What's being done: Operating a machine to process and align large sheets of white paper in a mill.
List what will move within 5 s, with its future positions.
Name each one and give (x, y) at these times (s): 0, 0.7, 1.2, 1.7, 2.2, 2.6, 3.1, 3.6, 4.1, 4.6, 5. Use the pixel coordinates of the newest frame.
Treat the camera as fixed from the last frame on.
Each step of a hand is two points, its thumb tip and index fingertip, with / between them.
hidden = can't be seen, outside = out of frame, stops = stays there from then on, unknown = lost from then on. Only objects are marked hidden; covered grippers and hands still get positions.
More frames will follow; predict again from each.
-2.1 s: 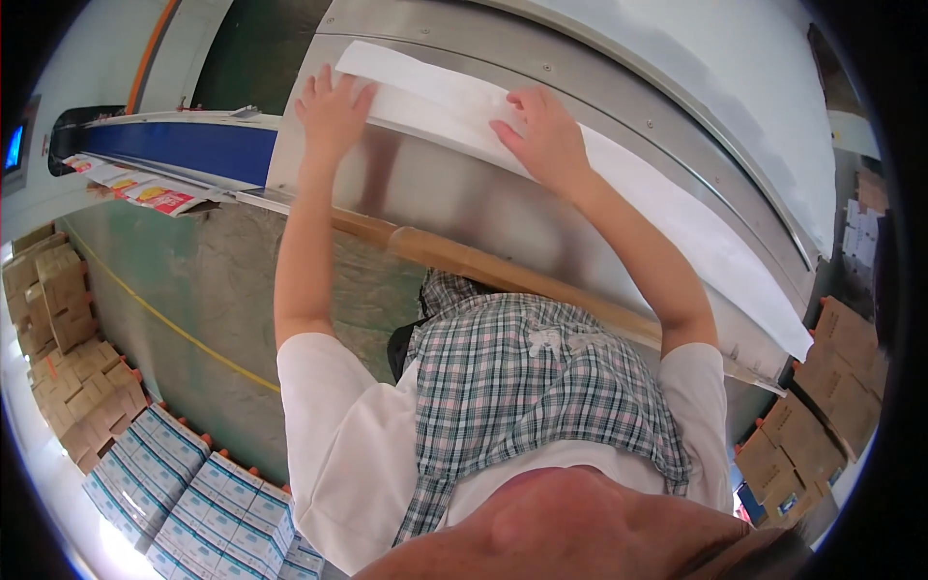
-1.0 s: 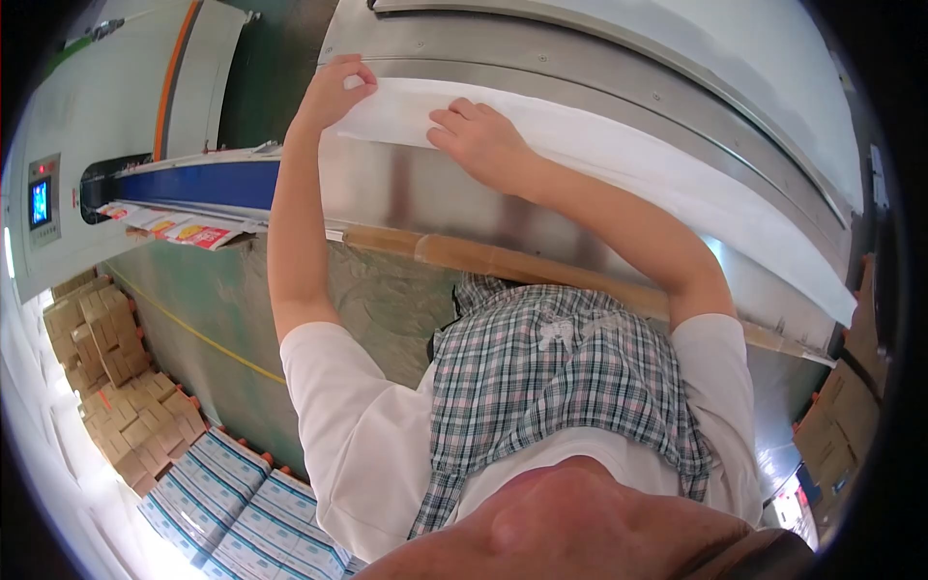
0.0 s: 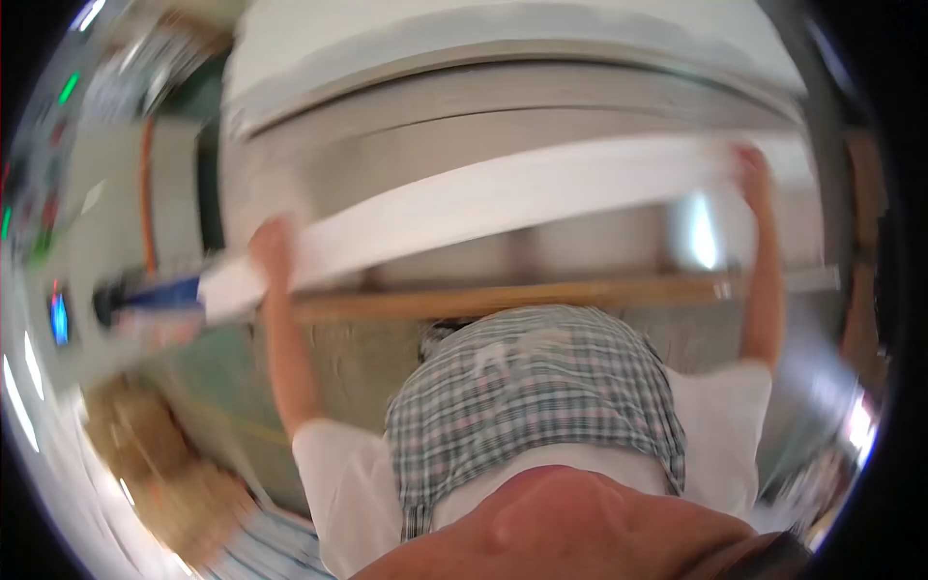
long white paper stack: (493, 196) (429, 220) (396, 269) (281, 285) (222, 298) (189, 287) (114, 251) stops
long white paper stack: hidden hidden hidden hidden hidden hidden (366, 36) (367, 32) (370, 44) (384, 43) (396, 43)
left hand: (279, 235)/(277, 225) (357, 190)/(353, 205) (360, 231)/(347, 226) (365, 238)/(353, 238) (373, 254)/(364, 248) (291, 255)/(288, 244) (229, 95)/(233, 93) (234, 83)/(242, 80) (234, 95)/(241, 94) (307, 44)/(304, 54) (228, 93)/(235, 91)
right hand: (743, 162)/(740, 148) (749, 137)/(743, 118) (717, 206)/(702, 178) (547, 207)/(535, 190) (393, 235)/(399, 226) (350, 215)/(347, 198) (426, 150)/(420, 129) unknown

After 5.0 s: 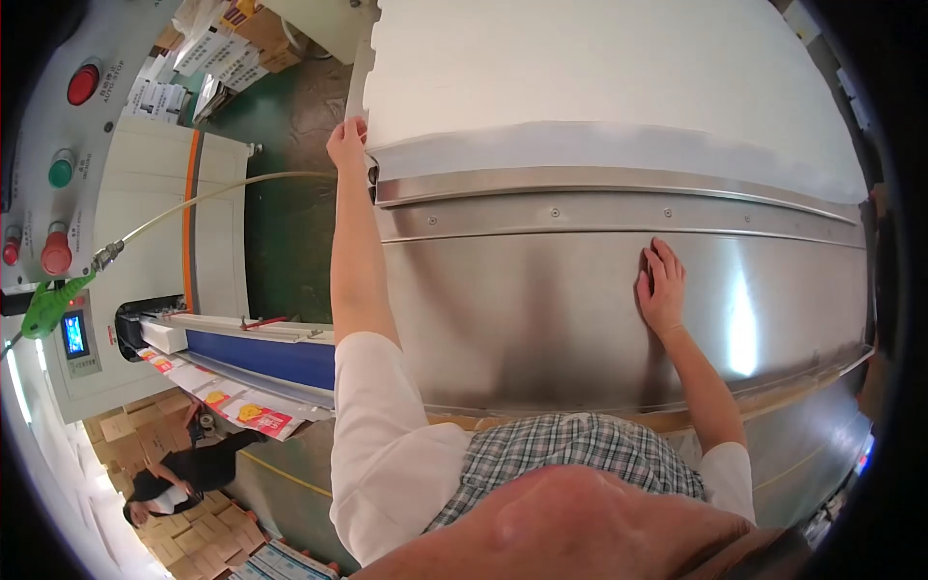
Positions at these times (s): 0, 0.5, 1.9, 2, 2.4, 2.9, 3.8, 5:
long white paper stack: (594, 119) (598, 120) (659, 133) (674, 135) (707, 140) (725, 151) (779, 197) (679, 185)
left hand: (349, 118)/(357, 117) (358, 113)/(369, 110) (507, 168)/(501, 103) (496, 171)/(486, 103) (447, 181)/(437, 117) (398, 183)/(402, 134) (580, 160)/(582, 116) (501, 163)/(505, 161)
right hand: (646, 274)/(649, 249) (647, 277)/(650, 252) (545, 115)/(553, 99) (592, 110)/(601, 98) (801, 183)/(791, 141) (833, 193)/(830, 160) (855, 226)/(854, 209) (835, 182)/(829, 181)

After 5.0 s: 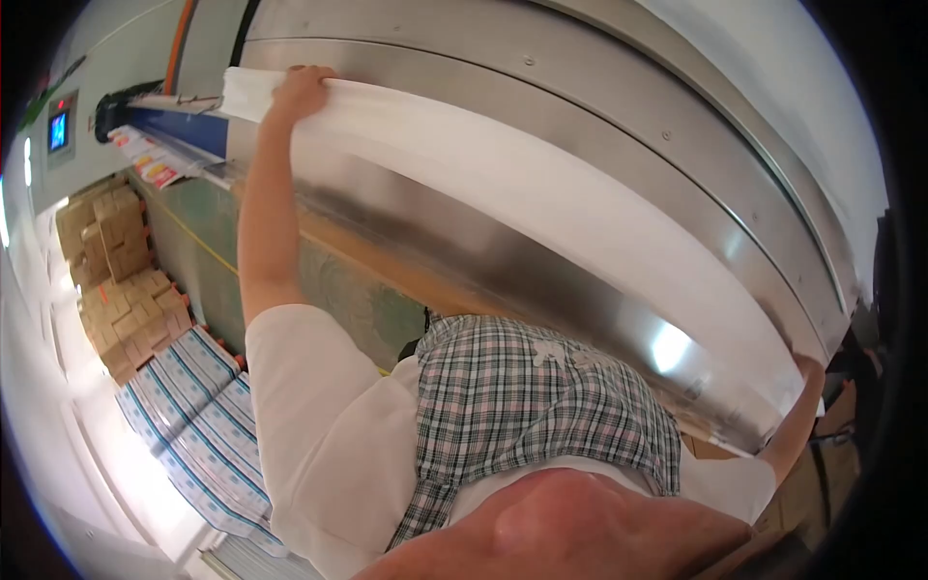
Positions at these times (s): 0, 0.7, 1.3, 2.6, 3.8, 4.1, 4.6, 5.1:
long white paper stack: (529, 188) (503, 240) (495, 236) (515, 238) (468, 170) (458, 171) (470, 217) (473, 216)
left hand: (317, 89)/(336, 83) (286, 140)/(264, 129) (314, 133)/(307, 139) (320, 133)/(312, 122) (365, 166)/(345, 138) stops
right hand: (795, 375)/(792, 363) (791, 398)/(791, 367) (788, 408)/(789, 374) (647, 328)/(635, 293) (659, 385)/(668, 370) (686, 385)/(685, 382) (656, 383)/(663, 378) (651, 380)/(658, 374)

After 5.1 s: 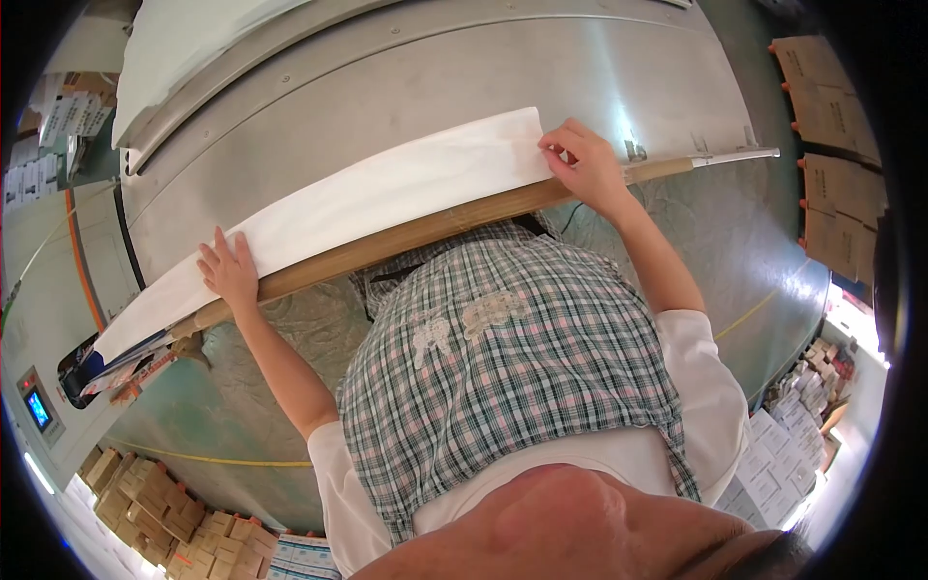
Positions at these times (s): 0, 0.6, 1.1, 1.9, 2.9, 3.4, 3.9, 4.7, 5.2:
long white paper stack: (334, 210) (335, 209) (337, 210) (275, 227) (59, 336) stops
left hand: (240, 237)/(216, 230) (241, 237)/(217, 229) (242, 237)/(218, 230) (233, 233)/(211, 232) (189, 190)/(191, 185) (134, 92)/(139, 87) (133, 99)/(138, 96) (228, 51)/(217, 24) (231, 75)/(217, 36)
right hand: (550, 156)/(544, 143) (566, 146)/(563, 140) (563, 162)/(542, 144) (473, 129)/(462, 119) (337, 101)/(328, 81) (358, 100)/(346, 79) (356, 99)/(344, 79) (348, 91)/(338, 75) (232, 18)/(243, 9)

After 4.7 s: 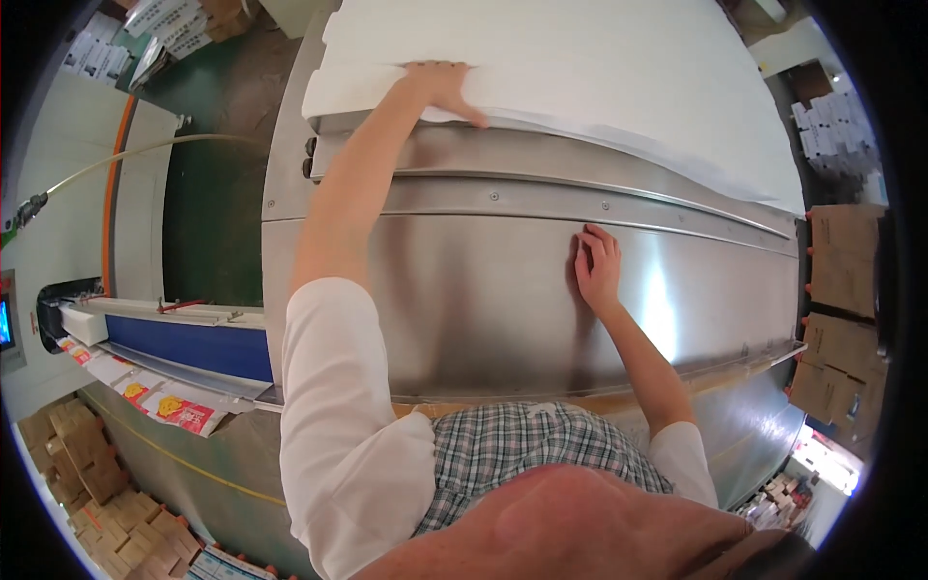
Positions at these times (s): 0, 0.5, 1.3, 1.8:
long white paper stack: (566, 109) (578, 119) (668, 150) (678, 146)
left hand: (478, 122)/(460, 70) (465, 148)/(462, 87) (367, 158)/(366, 101) (366, 145)/(368, 103)
right hand: (583, 249)/(583, 232) (500, 89)/(504, 81) (762, 203)/(752, 162) (778, 206)/(775, 177)

